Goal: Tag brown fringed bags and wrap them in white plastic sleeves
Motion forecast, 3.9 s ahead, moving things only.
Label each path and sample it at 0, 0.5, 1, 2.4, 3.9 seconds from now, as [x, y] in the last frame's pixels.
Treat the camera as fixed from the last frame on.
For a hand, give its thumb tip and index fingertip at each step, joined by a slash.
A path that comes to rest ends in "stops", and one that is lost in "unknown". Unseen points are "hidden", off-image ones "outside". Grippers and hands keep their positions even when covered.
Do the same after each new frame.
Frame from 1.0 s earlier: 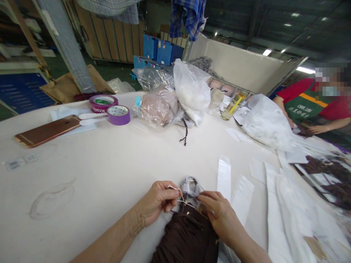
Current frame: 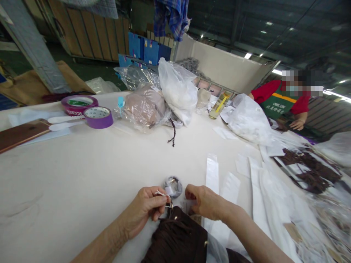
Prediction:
brown fringed bag with white wrap: [178, 238] [177, 240] [172, 247] outside outside
paper hang tag with string: [186, 206] [190, 209] [189, 214] [171, 231] [136, 200]
left hand: [170, 197]/[169, 203] [171, 198]/[169, 202] [167, 200]/[165, 202] [158, 230]/[158, 231] [114, 207]/[122, 200]
right hand: [197, 209]/[187, 200] [199, 217]/[196, 215] [182, 216]/[182, 215] [164, 243]/[167, 236] [190, 222]/[186, 216]

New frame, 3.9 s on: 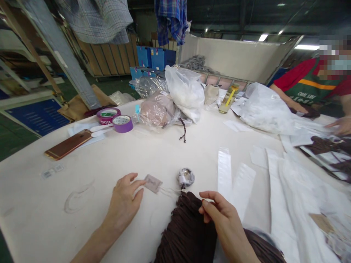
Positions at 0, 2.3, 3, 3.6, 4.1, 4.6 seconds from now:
brown fringed bag with white wrap: [189, 234] [186, 242] [183, 243] [180, 249] [180, 246] [194, 252]
coiled strap in plastic: [185, 178] [207, 217] [206, 214] [203, 226] [203, 219] [201, 221]
left hand: [143, 187]/[148, 184] [213, 220]/[209, 217] [207, 209]/[204, 205] [206, 228]/[208, 226] [199, 216]/[201, 211] [195, 246]/[188, 235]

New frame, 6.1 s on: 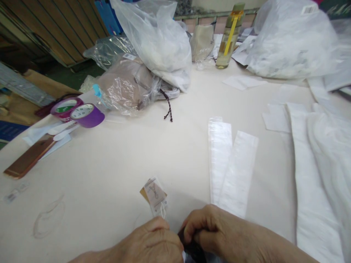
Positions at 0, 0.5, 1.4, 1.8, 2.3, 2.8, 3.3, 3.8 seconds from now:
brown fringed bag with white wrap: [193, 253] [189, 251] [195, 256] [192, 255] [197, 258] outside outside outside
right hand: [198, 249]/[184, 253] [179, 238]/[179, 246] [175, 223]/[172, 235] [176, 218]/[179, 231] outside outside outside outside

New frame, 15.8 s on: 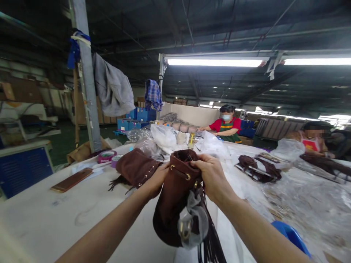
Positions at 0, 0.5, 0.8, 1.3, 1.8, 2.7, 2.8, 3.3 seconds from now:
brown fringed bag: [181, 197] [161, 197] [155, 195] [153, 201] [138, 197] [216, 225] [206, 219] [198, 219]
left hand: [178, 165]/[180, 159] [155, 196]/[150, 189] [135, 202]/[130, 196] [133, 213]/[134, 204] [130, 164]/[127, 168] [184, 164]/[180, 163] [185, 175]/[180, 175] [185, 189]/[188, 188]
right hand: [192, 163]/[189, 160] [178, 178]/[173, 179] [183, 170]/[172, 164] [164, 168]/[162, 171] [180, 177]/[178, 172] [238, 158]/[245, 165] [227, 175]/[232, 181] [213, 194]/[210, 196]

